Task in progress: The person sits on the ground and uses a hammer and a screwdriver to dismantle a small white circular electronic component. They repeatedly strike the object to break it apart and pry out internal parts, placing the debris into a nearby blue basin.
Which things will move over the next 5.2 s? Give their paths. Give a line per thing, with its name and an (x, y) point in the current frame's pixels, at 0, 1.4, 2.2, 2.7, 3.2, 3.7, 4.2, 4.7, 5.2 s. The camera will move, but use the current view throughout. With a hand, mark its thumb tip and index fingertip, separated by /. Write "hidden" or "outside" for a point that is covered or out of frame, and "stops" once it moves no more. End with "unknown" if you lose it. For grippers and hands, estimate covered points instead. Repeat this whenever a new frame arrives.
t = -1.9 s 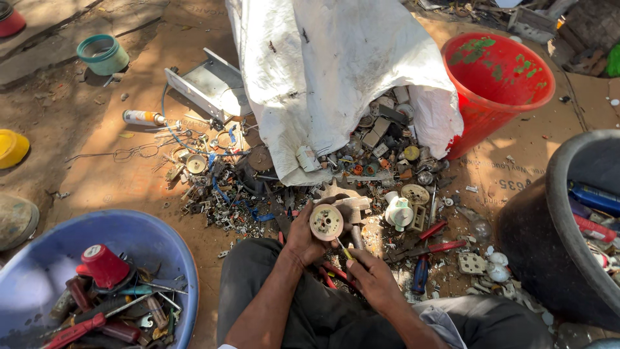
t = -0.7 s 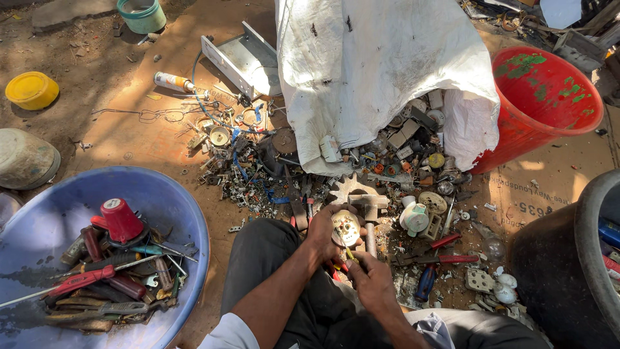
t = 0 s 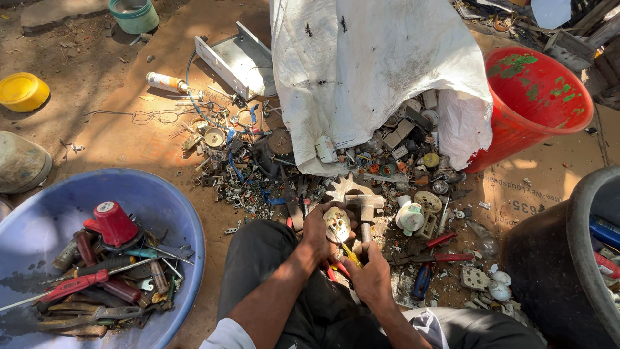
round white electrical component: (336, 224) (335, 225) (336, 224) (336, 224) (341, 230) (346, 234) (357, 240) (342, 231) (340, 226)
small yellow-handled screwdriver: (351, 255) (351, 255) (353, 254) (354, 254) (363, 257) (353, 253) (393, 237) (370, 239) (345, 251)
left hand: (327, 205)/(343, 206) (326, 205)/(341, 207) (326, 206)/(341, 207) (327, 206)/(343, 208) (334, 210)/(345, 212) (339, 214)/(350, 216) (342, 213)/(363, 219) (333, 210)/(345, 212) (327, 208)/(336, 209)
right hand: (346, 258)/(358, 256) (345, 261)/(358, 255) (348, 260)/(361, 252) (347, 261)/(357, 244) (351, 251)/(354, 242) (348, 255)/(351, 249) (369, 237)/(363, 227) (368, 251)/(365, 237) (351, 258)/(339, 249)

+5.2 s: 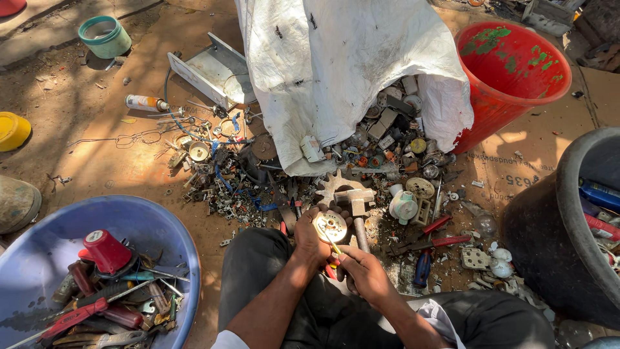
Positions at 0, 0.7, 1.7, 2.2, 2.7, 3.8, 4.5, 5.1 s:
round white electrical component: (330, 226) (331, 225) (330, 226) (329, 225) (329, 226) (331, 226) (331, 225) (341, 232)
small yellow-handled screwdriver: (337, 250) (346, 251) (344, 250) (347, 250) (342, 250) (343, 248) (350, 249) (362, 244)
left hand: (316, 209)/(325, 209) (316, 213)/(329, 211) (317, 212)/(323, 207) (316, 212)/(322, 208) (316, 213)/(321, 208) (318, 212)/(324, 209) (319, 212)/(326, 209) (332, 219)/(335, 218)
right hand: (343, 257)/(331, 249) (344, 256)/(349, 239) (342, 257)/(349, 249) (345, 252)/(354, 250) (343, 252)/(339, 257) (345, 253)/(349, 250) (345, 254)/(355, 242) (347, 242)/(349, 237)

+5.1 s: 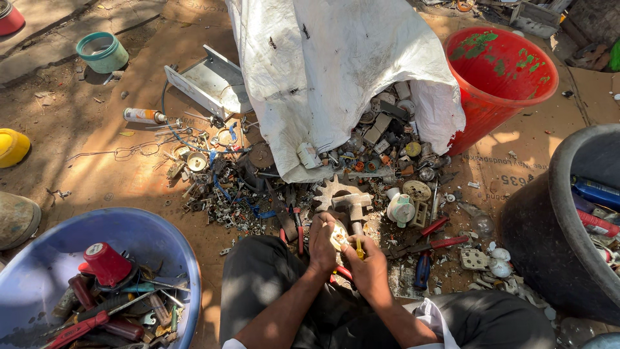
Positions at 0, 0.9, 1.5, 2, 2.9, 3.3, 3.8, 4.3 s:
round white electrical component: (339, 236) (339, 239) (341, 239) (346, 239) (326, 232) (326, 232) (327, 233) (331, 237)
small yellow-handled screwdriver: (359, 247) (351, 249) (353, 246) (372, 239) (348, 251) stops
left hand: (329, 223)/(332, 222) (331, 225)/(337, 227) (331, 226)/(336, 229) (326, 221)/(333, 219) (316, 217)/(327, 213) (316, 217)/(326, 217) (318, 218)/(327, 217) (325, 226)/(331, 220)
right hand: (345, 246)/(347, 241) (343, 251)/(344, 248) (345, 252)/(346, 248) (358, 241)/(358, 229) (346, 261)/(341, 247) (348, 258)/(343, 247) (354, 251)/(339, 249) (345, 257)/(341, 253)

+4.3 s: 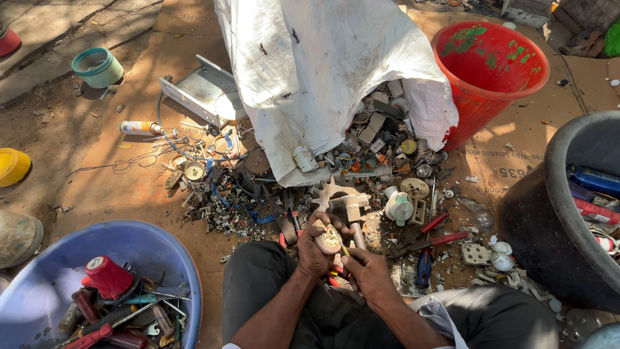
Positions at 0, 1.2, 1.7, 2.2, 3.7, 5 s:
right hand: (344, 257)/(340, 254) (355, 250)/(350, 253) (350, 253)/(359, 252) (352, 254)/(361, 251) (345, 251)/(347, 247) (350, 250)/(358, 245)

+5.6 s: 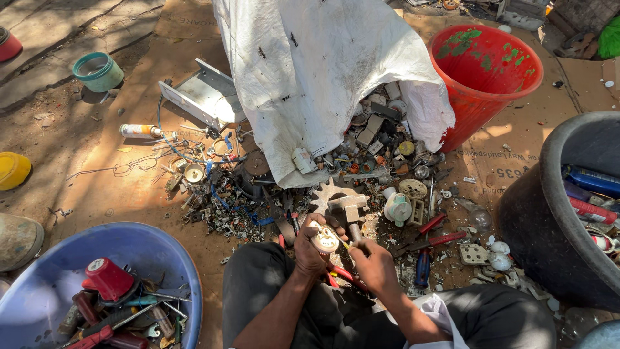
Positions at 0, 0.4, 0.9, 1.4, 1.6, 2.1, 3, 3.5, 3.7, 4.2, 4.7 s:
right hand: (350, 249)/(358, 246) (345, 252)/(357, 249) (348, 249)/(358, 246) (350, 247)/(352, 252) (348, 252)/(360, 247) (345, 254)/(349, 256) (347, 254)/(358, 248) (346, 255)/(358, 249) (348, 252)/(358, 251) (347, 252)/(361, 246) (342, 256)/(347, 258)

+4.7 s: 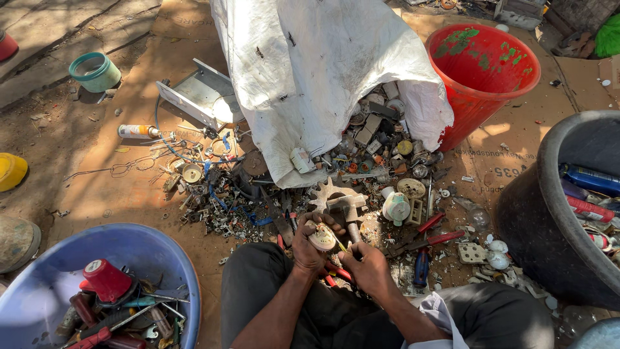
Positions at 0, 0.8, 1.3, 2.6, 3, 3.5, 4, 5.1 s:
round white electrical component: (323, 238) (333, 238) (327, 242) (328, 250) stops
small yellow-handled screwdriver: (343, 248) (352, 241) (357, 245) (341, 266) (339, 269) (349, 267) stops
left hand: (313, 225)/(319, 219) (316, 222)/(331, 225) (315, 224)/(335, 222) (324, 233)/(341, 230) (328, 235)/(343, 234) (326, 232)/(340, 229) stops
right hand: (340, 254)/(346, 257) (345, 246)/(348, 235) (347, 252)/(355, 241) (347, 268)/(346, 277) (348, 278)/(347, 271) (349, 271)/(356, 255) (350, 271)/(360, 255) (351, 272)/(359, 261)

